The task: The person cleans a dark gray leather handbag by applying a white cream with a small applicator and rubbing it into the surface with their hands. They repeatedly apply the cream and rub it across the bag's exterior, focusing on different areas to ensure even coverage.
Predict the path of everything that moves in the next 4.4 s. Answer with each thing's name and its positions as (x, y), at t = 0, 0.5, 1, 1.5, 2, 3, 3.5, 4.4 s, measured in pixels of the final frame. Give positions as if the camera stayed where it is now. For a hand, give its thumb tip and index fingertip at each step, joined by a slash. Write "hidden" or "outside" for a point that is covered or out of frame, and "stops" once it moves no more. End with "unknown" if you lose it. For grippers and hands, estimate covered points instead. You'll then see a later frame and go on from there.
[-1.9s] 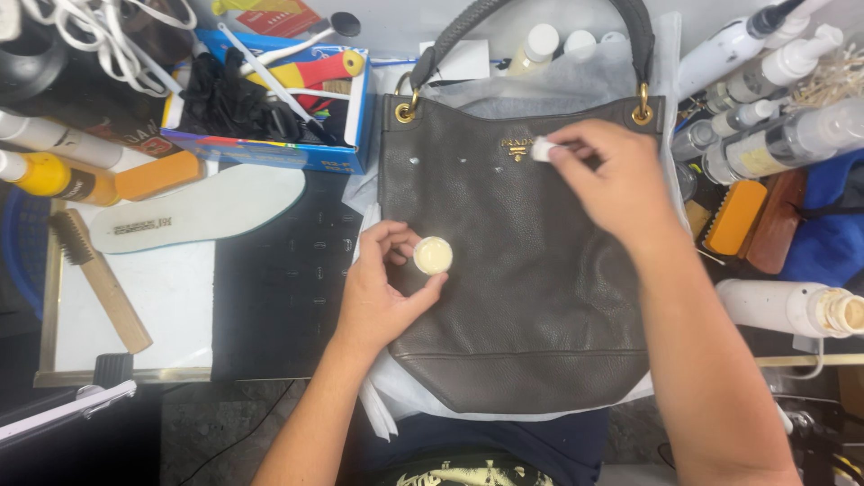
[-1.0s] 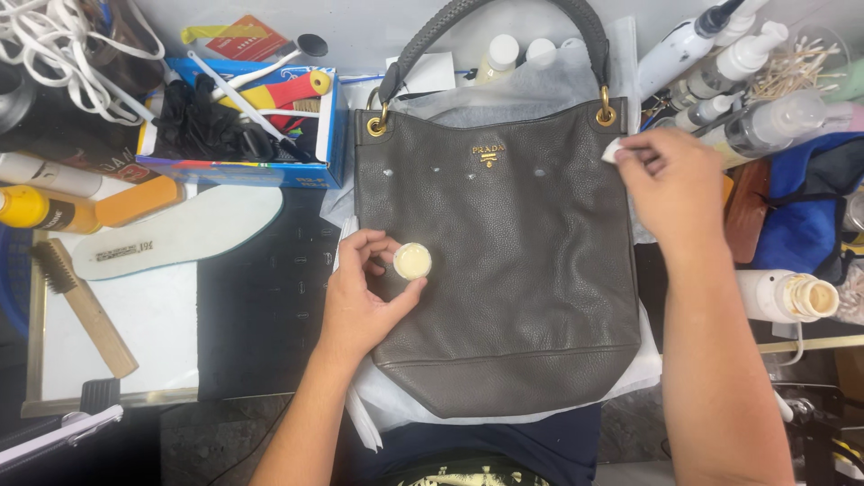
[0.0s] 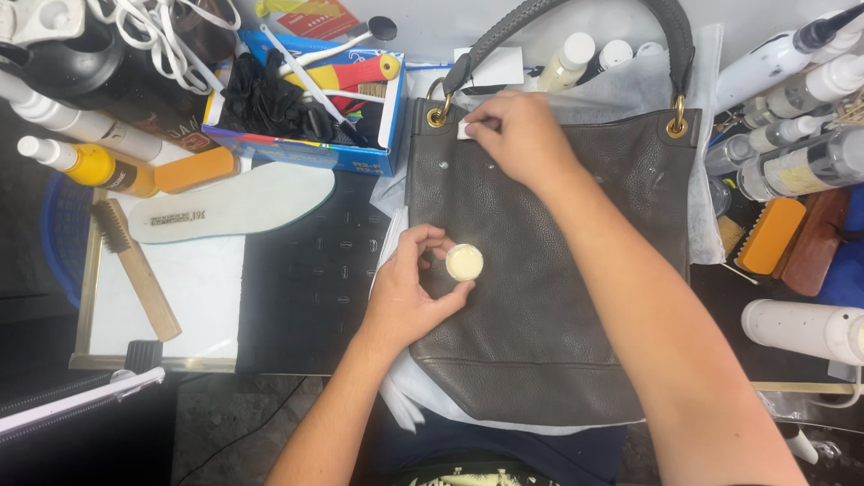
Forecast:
small round jar of cream: (464, 262) (464, 262) (467, 262) (473, 262) (497, 289) (480, 278) (444, 276) (464, 275)
small white sponge applicator: (464, 130) (514, 132) (600, 143) (643, 147) (504, 293) (487, 279) (457, 218) (531, 234)
left hand: (470, 286)/(438, 230) (470, 286)/(440, 231) (473, 289)/(442, 231) (479, 287)/(448, 229) (506, 315)/(481, 257) (489, 305)/(460, 251) (453, 298)/(415, 253) (469, 302)/(436, 252)
right hand: (468, 127)/(471, 117) (518, 129)/(522, 120) (607, 141)/(612, 131) (650, 154)/(659, 134) (518, 306)/(510, 290) (498, 286)/(489, 265) (470, 222)/(467, 209) (532, 237)/(532, 228)

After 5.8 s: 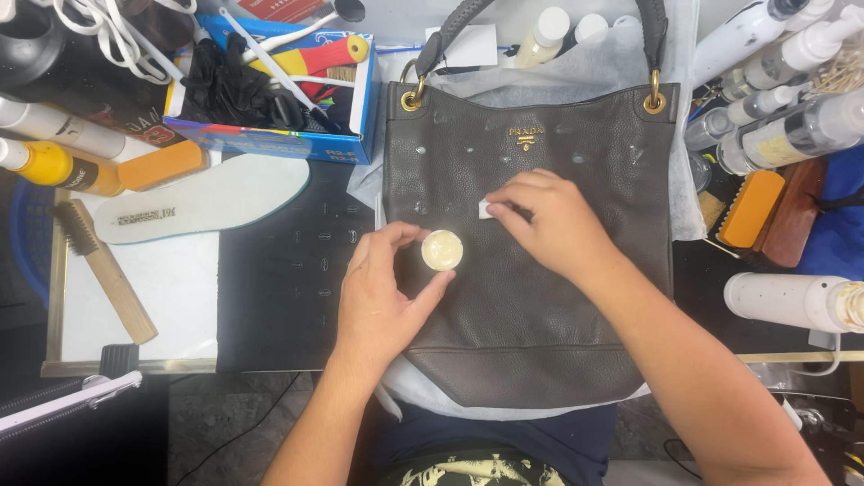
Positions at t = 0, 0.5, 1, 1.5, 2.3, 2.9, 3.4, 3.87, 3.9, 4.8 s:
small round jar of cream: (441, 250) (471, 246) (511, 241) (506, 238) (489, 239) (495, 243) (492, 249) (493, 251) (493, 250) (497, 263)
small white sponge applicator: (485, 208) (488, 238) (516, 244) (572, 211) (628, 197) (638, 211) (655, 196) (662, 195) (670, 188) (507, 268)
left hand: (449, 275)/(412, 228) (477, 271)/(441, 212) (519, 265)/(495, 207) (507, 265)/(480, 207) (492, 264)/(458, 210) (498, 271)/(466, 213) (496, 276)/(465, 220) (497, 276)/(468, 220) (497, 276)/(468, 221) (502, 288)/(481, 235)
right hand: (491, 210)/(490, 199) (502, 243)/(499, 226) (520, 251)/(517, 232) (582, 212)/(580, 201) (635, 198)/(641, 190) (641, 219)/(648, 209) (654, 210)/(664, 200) (665, 205)/(670, 198) (670, 202)/(676, 195) (512, 274)/(516, 258)

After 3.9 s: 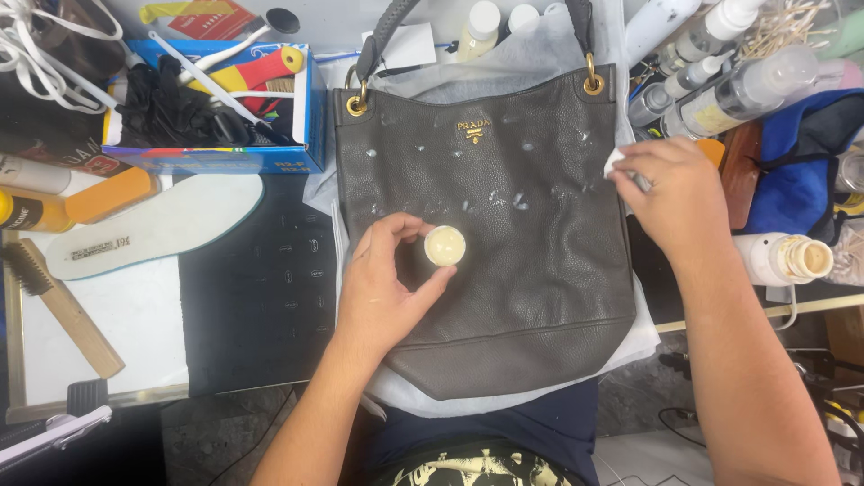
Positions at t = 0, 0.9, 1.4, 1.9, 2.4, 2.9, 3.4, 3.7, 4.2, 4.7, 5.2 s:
small round jar of cream: (444, 246) (449, 258) (406, 256) (314, 256) (356, 247) (442, 259) (413, 243) (412, 240) (465, 248) (479, 237) (466, 232)
small white sponge applicator: (614, 163) (453, 261) (447, 238) (383, 248) (454, 234) (441, 257) (462, 249) (491, 247) (529, 225) (529, 221) (549, 242)
left hand: (451, 271)/(415, 220) (458, 282)/(427, 233) (413, 282)/(372, 236) (332, 279)/(266, 247) (371, 271)/(315, 233) (454, 280)/(418, 228) (422, 268)/(378, 218) (421, 264)/(376, 218) (467, 273)/(437, 219) (480, 262)/(454, 210) (469, 259)/(435, 208)
right hand: (617, 177)/(621, 170) (459, 267)/(461, 250) (464, 233)/(451, 224) (388, 247)/(386, 238) (459, 243)/(458, 235) (448, 263)/(449, 248) (469, 248)/(466, 237) (495, 247)/(496, 238) (547, 227)/(542, 215) (549, 222)/(546, 210) (554, 242)/(555, 234)

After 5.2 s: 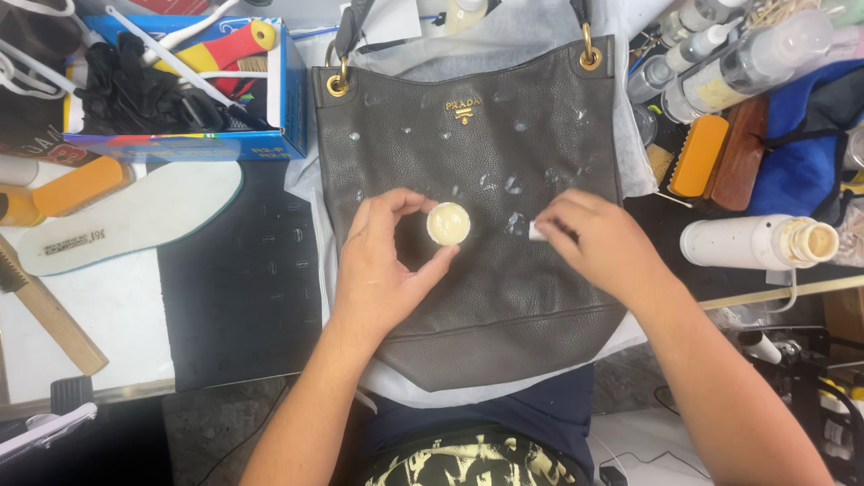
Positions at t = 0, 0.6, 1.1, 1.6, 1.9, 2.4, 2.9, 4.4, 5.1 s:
small round jar of cream: (448, 223) (465, 232) (479, 239) (473, 236) (456, 230) (444, 243) (402, 243) (405, 227) (396, 221)
small white sponge applicator: (537, 231) (527, 221) (539, 210) (594, 211) (602, 203) (442, 246) (395, 180) (493, 156) (437, 148)
left hand: (452, 251)/(415, 198) (466, 259)/(435, 203) (483, 263)/(452, 214) (475, 263)/(442, 211) (461, 257)/(426, 208) (452, 267)/(423, 215) (408, 268)/(365, 224) (411, 255)/(365, 215) (403, 245)/(353, 208)
right hand: (542, 230)/(544, 223) (545, 221)/(544, 210) (559, 212)/(558, 201) (606, 209)/(610, 203) (612, 198)/(615, 193) (447, 250)/(451, 238) (407, 173)/(405, 167) (497, 149)/(500, 144) (450, 141)/(453, 135)

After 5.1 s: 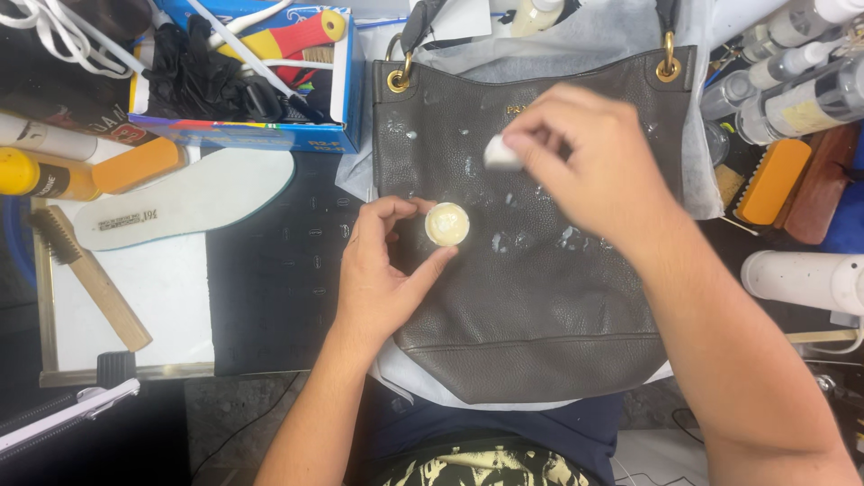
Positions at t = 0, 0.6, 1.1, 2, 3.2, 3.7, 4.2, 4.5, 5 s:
small round jar of cream: (447, 224) (453, 226) (449, 229) (404, 246) (347, 246) (297, 220) (306, 213) stops
small white sponge applicator: (501, 153) (589, 161) (618, 85) (402, 258) (336, 257) (297, 219) (305, 211) stops
left hand: (451, 250)/(404, 207) (454, 255)/(413, 212) (453, 256)/(408, 214) (421, 271)/(363, 226) (365, 268)/(302, 240) (311, 247)/(271, 219) (545, 403)/(547, 335) (540, 404)/(555, 337) (537, 400)/(553, 335)
right hand: (517, 147)/(518, 140) (608, 152)/(606, 142) (639, 78)/(642, 82) (407, 261)/(400, 249) (365, 262)/(351, 250) (576, 183)/(624, 105) (525, 259)/(556, 179) (482, 214)/(528, 127) (519, 206)/(563, 125)

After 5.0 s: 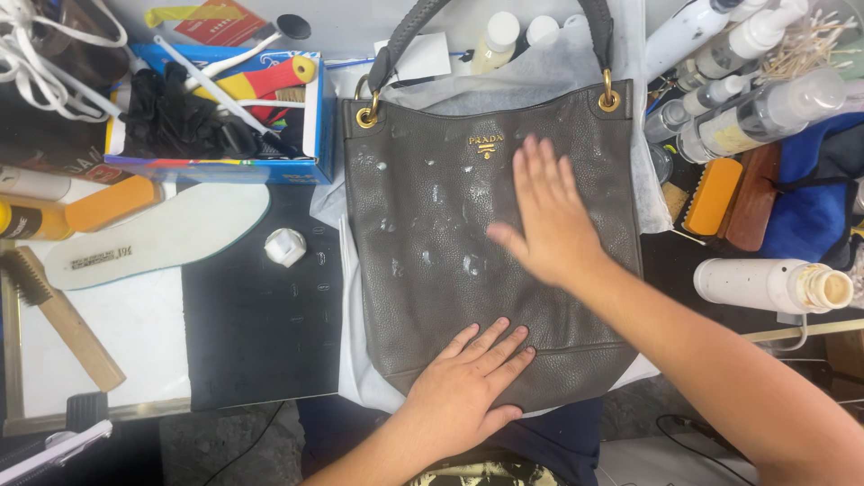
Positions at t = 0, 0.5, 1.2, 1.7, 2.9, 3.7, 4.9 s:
right hand: (489, 229)/(523, 152) (502, 201)/(534, 128) (555, 171)/(627, 119) (515, 176)/(533, 106) (484, 200)/(513, 123) (557, 250)/(563, 175) (449, 162)/(490, 99)

